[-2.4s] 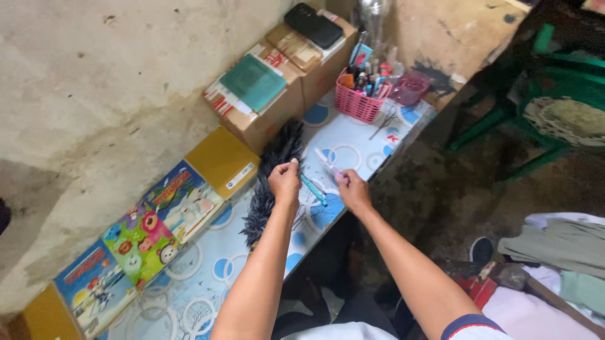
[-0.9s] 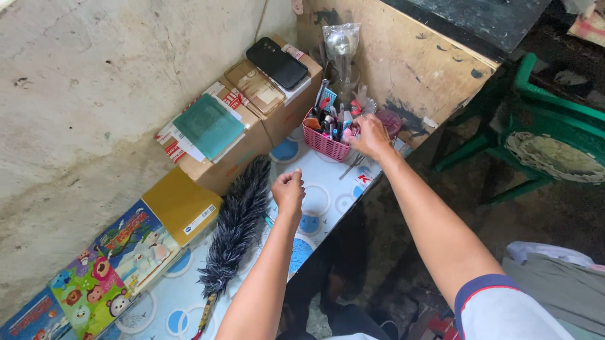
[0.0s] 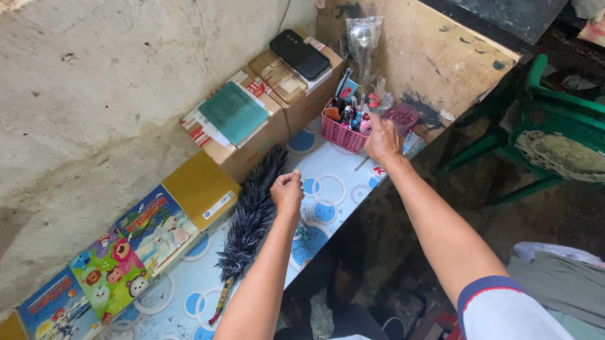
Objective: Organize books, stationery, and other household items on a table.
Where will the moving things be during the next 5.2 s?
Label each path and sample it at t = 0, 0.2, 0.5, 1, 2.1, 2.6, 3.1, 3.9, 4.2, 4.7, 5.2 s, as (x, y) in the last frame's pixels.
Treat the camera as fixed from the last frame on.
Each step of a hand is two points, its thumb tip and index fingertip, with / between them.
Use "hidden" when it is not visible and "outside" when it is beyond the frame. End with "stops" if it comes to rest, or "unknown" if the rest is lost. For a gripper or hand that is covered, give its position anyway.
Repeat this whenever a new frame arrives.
slim white pen: (301, 217) (301, 217) (301, 217) (301, 217) (376, 140) (394, 110) (399, 105) (366, 113) hidden hidden hidden
left hand: (298, 171)/(298, 177) (299, 169)/(298, 176) (289, 169)/(290, 176) (264, 169)/(266, 176) (293, 170)/(292, 176) (362, 146)/(362, 131) (363, 143)/(362, 121) (360, 147)/(355, 124) (359, 164)/(355, 136) (298, 155)/(294, 151) (265, 179)/(264, 174)
right hand: (370, 134)/(369, 115) (376, 128)/(373, 107) (379, 130)/(374, 108) (368, 143)/(361, 138) (397, 148)/(399, 145) (406, 105)/(406, 102) (409, 104)/(409, 101) (365, 119)/(362, 115) (366, 119)/(368, 113) (345, 150)/(345, 148) (311, 224)/(316, 221)

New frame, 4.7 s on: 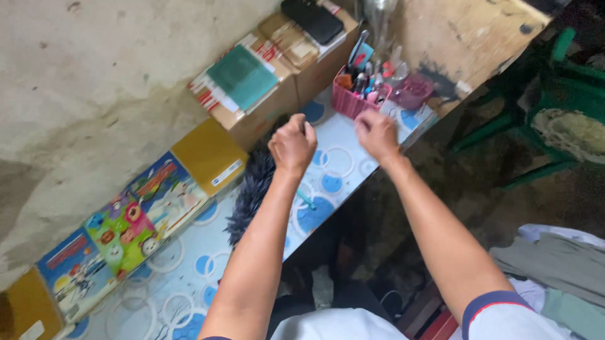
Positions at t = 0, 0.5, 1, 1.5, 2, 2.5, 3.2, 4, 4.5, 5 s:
pink plastic stationery basket: (358, 96) (358, 96) (358, 96) (358, 96) (358, 96) (357, 96) (333, 151) (210, 212) (159, 268) (149, 267)
dark feather duster: (253, 187) (253, 187) (253, 187) (253, 187) (253, 187) (253, 187) (253, 187) (253, 187) (275, 181) (235, 278)
teal pen: (305, 198) (302, 193) (394, 104) (387, 88) (373, 99) hidden hidden hidden hidden hidden
left hand: (309, 125)/(305, 121) (274, 149)/(272, 144) (309, 136)/(306, 131) (339, 121)/(334, 115) (356, 116)/(347, 104) (342, 130)/(333, 118) (313, 161)/(293, 137) (220, 230)/(195, 210) (174, 281)/(151, 269) (178, 276)/(147, 267)
right hand: (357, 122)/(357, 120) (318, 198)/(323, 195) (412, 104)/(414, 97) (395, 77)/(391, 71) (385, 96)/(387, 76) (358, 116)/(381, 87) (348, 161)/(361, 130) (273, 218)/(271, 198) (260, 239)/(267, 227) (283, 317)/(288, 301)

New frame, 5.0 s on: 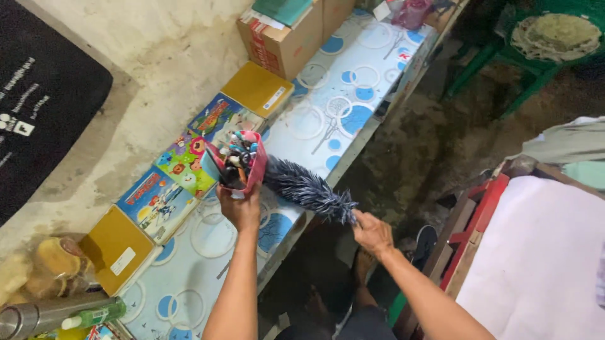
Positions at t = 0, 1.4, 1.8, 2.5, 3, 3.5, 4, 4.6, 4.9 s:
pink plastic stationery basket: (240, 164) (292, 105) (304, 96) (309, 88) (305, 87) (310, 84) (312, 76) (314, 74) (320, 73)
dark feather duster: (304, 189) (394, 100) (333, 89) (346, 70) (403, 99) (377, 60) (347, 55) (365, 72) (392, 74)
left hand: (260, 182)/(233, 176) (304, 122)/(278, 116) (315, 112)/(290, 110) (318, 105)/(293, 101) (315, 105)/(292, 100) (316, 105)/(294, 95) (321, 95)/(297, 90) (322, 92)/(299, 88) (329, 92)/(304, 87)
right hand: (354, 221)/(354, 210) (386, 141)/(384, 150) (357, 127)/(358, 135) (360, 108)/(361, 117) (376, 142)/(375, 149) (379, 105)/(379, 115) (359, 94)/(360, 102) (366, 120)/(365, 129) (379, 127)/(377, 134)

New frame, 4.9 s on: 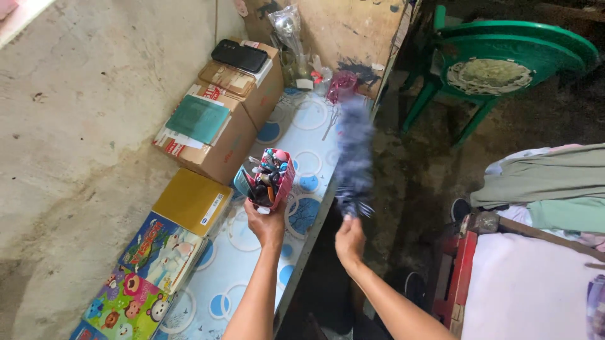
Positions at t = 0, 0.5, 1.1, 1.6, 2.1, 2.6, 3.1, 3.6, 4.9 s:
pink plastic stationery basket: (269, 180) (262, 187) (263, 183) (268, 183) (270, 179) (272, 172) (271, 172) (274, 173) (298, 161)
dark feather duster: (354, 156) (309, 123) (319, 136) (305, 159) (365, 156) (323, 154) (345, 174) (305, 156) (381, 135)
left hand: (284, 197)/(255, 193) (273, 204)/(247, 199) (273, 200)/(248, 195) (280, 200)/(253, 195) (283, 195)/(254, 190) (286, 186)/(257, 184) (287, 186)/(259, 185) (289, 189)/(259, 188) (312, 178)/(283, 175)
right hand: (349, 215)/(348, 220) (317, 157)/(320, 163) (325, 181)/(325, 188) (326, 205)/(329, 208) (356, 213)/(356, 216) (340, 210)/(344, 212) (357, 230)/(360, 236) (329, 193)/(335, 195) (377, 180)/(377, 189)

